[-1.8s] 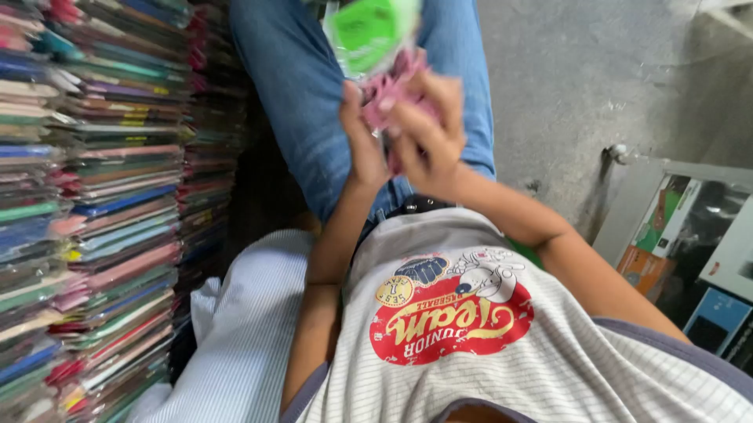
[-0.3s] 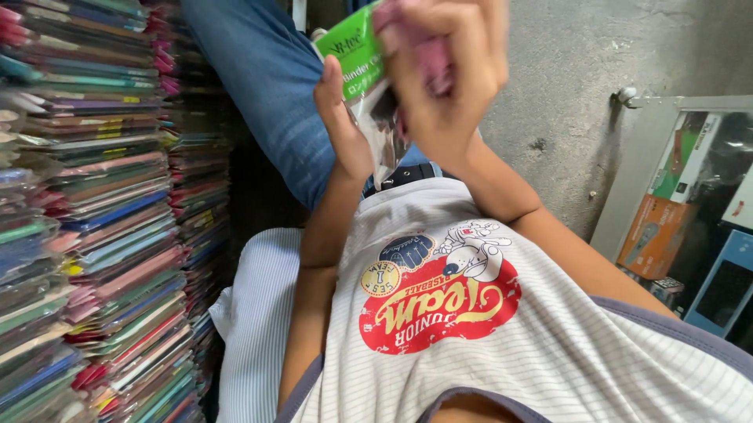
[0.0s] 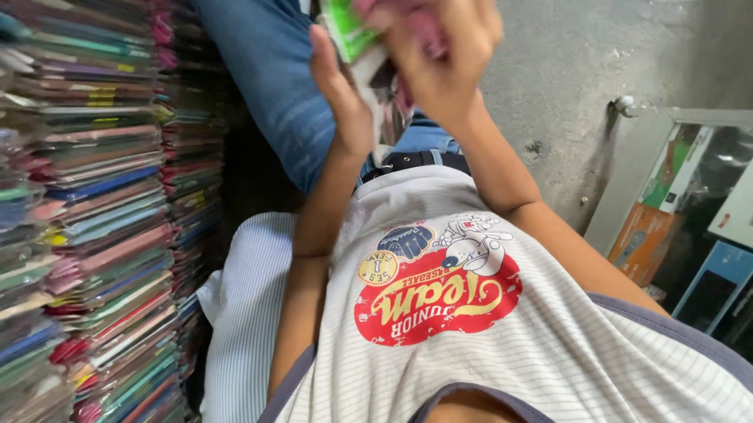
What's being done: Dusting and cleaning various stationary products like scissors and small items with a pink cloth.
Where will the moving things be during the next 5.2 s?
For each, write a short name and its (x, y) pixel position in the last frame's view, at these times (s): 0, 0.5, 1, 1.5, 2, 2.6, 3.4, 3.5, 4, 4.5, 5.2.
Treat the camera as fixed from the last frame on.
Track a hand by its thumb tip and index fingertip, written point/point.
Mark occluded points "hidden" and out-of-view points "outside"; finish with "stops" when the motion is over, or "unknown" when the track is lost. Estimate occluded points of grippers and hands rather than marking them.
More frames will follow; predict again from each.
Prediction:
pink cloth: (414, 35) outside (355, 25) (363, 32) (365, 79) (407, 23) (414, 23) (415, 23) (387, 14) (395, 22) (375, 38)
binder clip pack with green header: (369, 65) (362, 42) (327, 41) (324, 42) (325, 51) (354, 21) (376, 37) (365, 31) (368, 34) (385, 44) (369, 58)
left hand: (309, 52)/(360, 47) (340, 31)/outside (284, 20)/(329, 1) (330, 6)/(349, 13) (270, 7)/outside (361, 22)/outside (367, 25)/(346, 26) (360, 25)/(339, 16) (344, 37)/outside (374, 47)/outside (339, 21)/outside
right hand: (388, 30)/(398, 7) outside (331, 5)/outside (354, 32)/outside (372, 44)/(373, 1) outside unknown

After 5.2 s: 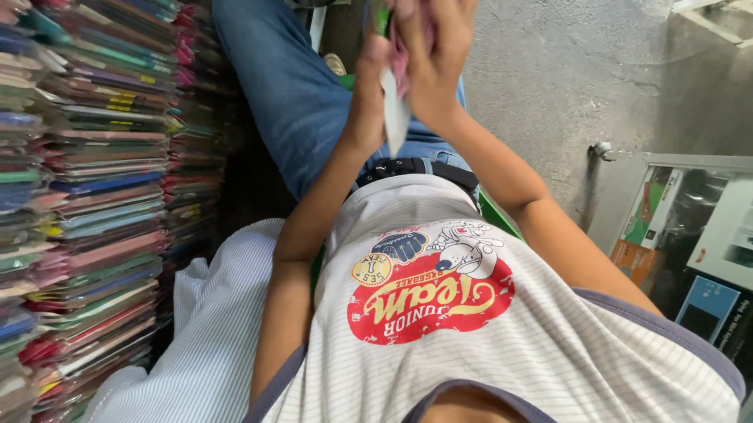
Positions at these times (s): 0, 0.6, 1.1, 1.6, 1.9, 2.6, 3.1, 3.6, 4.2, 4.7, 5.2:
pink cloth: (402, 56) (377, 73) (382, 91) (378, 98) (398, 122) (385, 74) (407, 88) (399, 80) (418, 41) (383, 84) (345, 62)
binder clip pack with green header: (391, 76) (347, 56) (349, 39) (345, 47) (386, 74) (355, 33) (393, 18) (374, 15) (364, 45) (338, 25) (306, 9)
left hand: (368, 41)/(401, 27) (321, 24)/outside (358, 63)/(370, 30) (362, 109)/(368, 6) (367, 108)/(381, 15) (371, 92)/(391, 56) (381, 33)/outside (383, 28)/outside (374, 41)/(361, 16) (328, 19)/outside (316, 36)/(351, 12)
right hand: (390, 29)/(389, 4) (389, 64)/(392, 46) (386, 69)/(402, 37) (363, 85)/(370, 63) (381, 67)/(383, 49) (378, 72)/(388, 49) (401, 65)/(415, 35) (397, 75)/(406, 46) (417, 29)/outside (379, 76)/(371, 48) (360, 67)/(349, 21)

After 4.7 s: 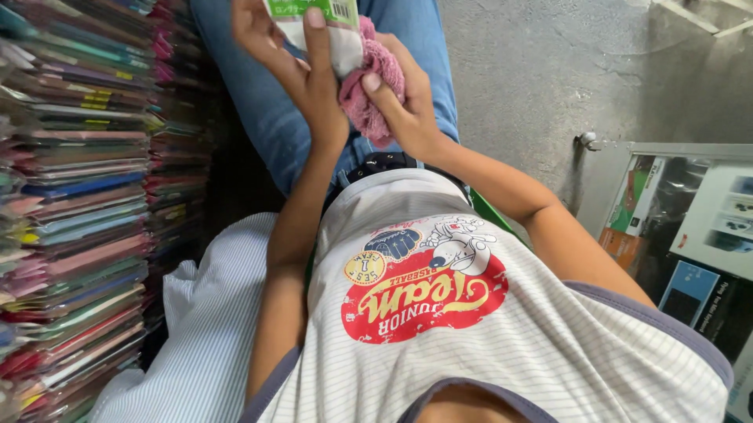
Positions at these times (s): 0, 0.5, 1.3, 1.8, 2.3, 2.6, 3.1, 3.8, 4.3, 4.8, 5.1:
pink cloth: (371, 88) (332, 67) (389, 5) outside outside outside outside outside outside outside outside
binder clip pack with green header: (324, 29) (291, 13) (328, 48) outside outside outside outside outside hidden hidden hidden
left hand: (313, 24)/(274, 1) (303, 40)/(337, 16) (323, 56)/(336, 24) outside outside outside outside outside outside outside outside
right hand: (365, 80)/(357, 52) (347, 72)/(335, 26) outside outside outside outside outside outside outside outside outside

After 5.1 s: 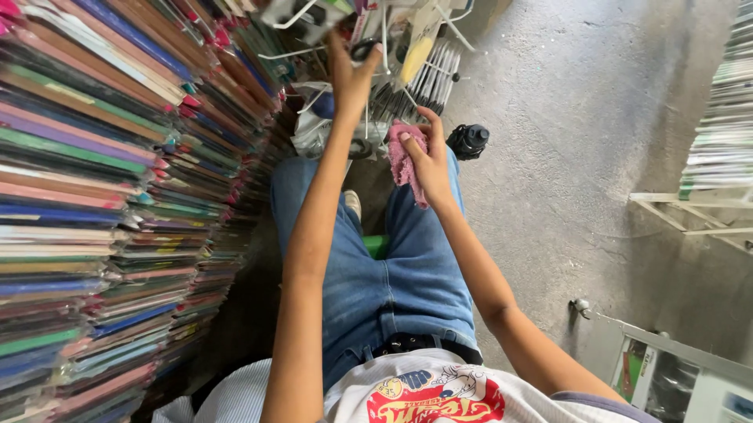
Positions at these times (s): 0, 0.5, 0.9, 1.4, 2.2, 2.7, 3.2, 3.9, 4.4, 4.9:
pink cloth: (405, 159) (409, 159) (424, 150) (414, 153) (457, 219) (421, 193) (405, 179) (408, 167) (436, 219) (461, 269)
carded pack of scissors: (368, 29) (390, 48) (388, 71) (378, 90) (449, 163) (430, 130) (409, 109) (395, 117) (419, 191) (454, 251)
left hand: (380, 47)/(336, 22) (387, 67)/(375, 45) (390, 90)/(379, 65) (378, 109)/(368, 81) (409, 188)/(404, 147) (386, 149)/(377, 132) (367, 110)/(351, 97) (349, 126)/(337, 118) (389, 223)/(369, 212) (430, 269)/(418, 262)
right hand: (404, 136)/(419, 108) (407, 138)/(420, 111) (431, 105)/(415, 87) (387, 116)/(377, 90) (451, 184)/(442, 141) (422, 149)/(415, 141) (418, 136)/(410, 139) (427, 135)/(404, 135) (457, 186)/(436, 177) (459, 242)/(453, 241)

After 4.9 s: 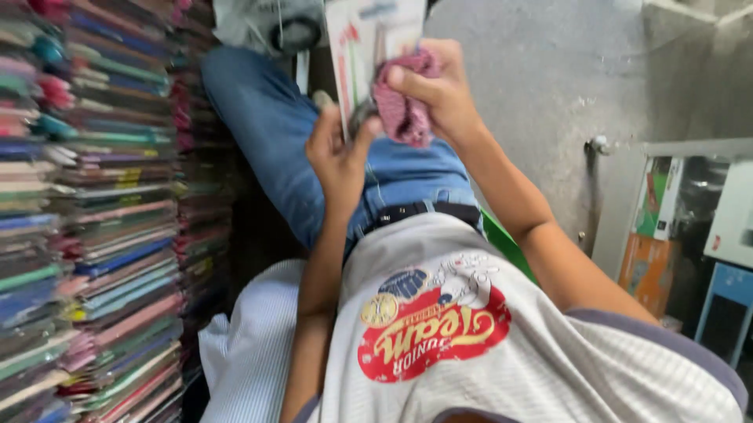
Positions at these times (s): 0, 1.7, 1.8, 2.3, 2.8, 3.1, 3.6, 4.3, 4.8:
pink cloth: (406, 96) hidden (419, 88) (419, 102) (421, 122) (432, 103) (450, 93) (394, 91) (362, 117)
carded pack of scissors: (371, 56) (384, 82) (380, 84) (372, 84) (386, 85) (380, 91) (408, 97) (343, 69) (357, 76)
left hand: (372, 110)/(357, 106) (407, 98)/(379, 100) (398, 90)/(375, 93) (389, 90)/(371, 93) (383, 91)/(367, 98) (398, 103)/(376, 106) (421, 120)/(397, 120) (353, 114)/(383, 86) (322, 100)/(379, 75)

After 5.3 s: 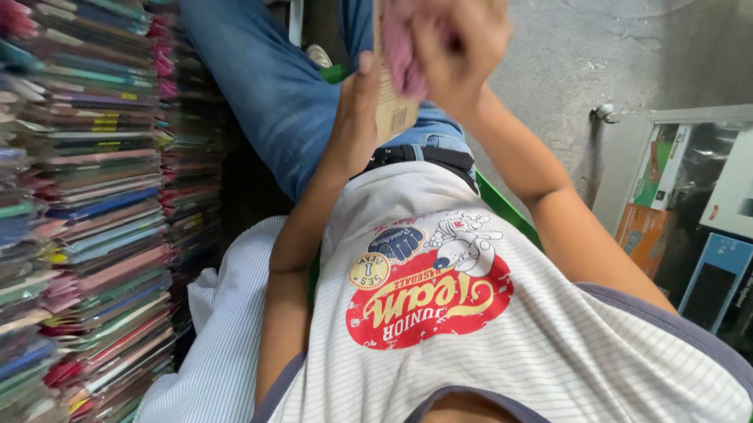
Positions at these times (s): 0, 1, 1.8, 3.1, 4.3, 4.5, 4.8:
pink cloth: (406, 49) (420, 44) (377, 73) (462, 38) (361, 90) (411, 47) (320, 143)
carded pack of scissors: (394, 76) (397, 74) (374, 38) (366, 60) (323, 37) (365, 73) (280, 52)
left hand: (354, 58)/(406, 43) (380, 57)/(390, 32) (320, 64)/(375, 27) (348, 66)/(354, 55) (314, 33)/(311, 47) (342, 48)/(340, 60) (263, 28)/(275, 4)
right hand: (410, 29)/(416, 20) (421, 11)/(442, 2) (367, 102)/(368, 90) outside (375, 85)/(384, 33) (408, 46)/(407, 8) (344, 137)/(341, 91)

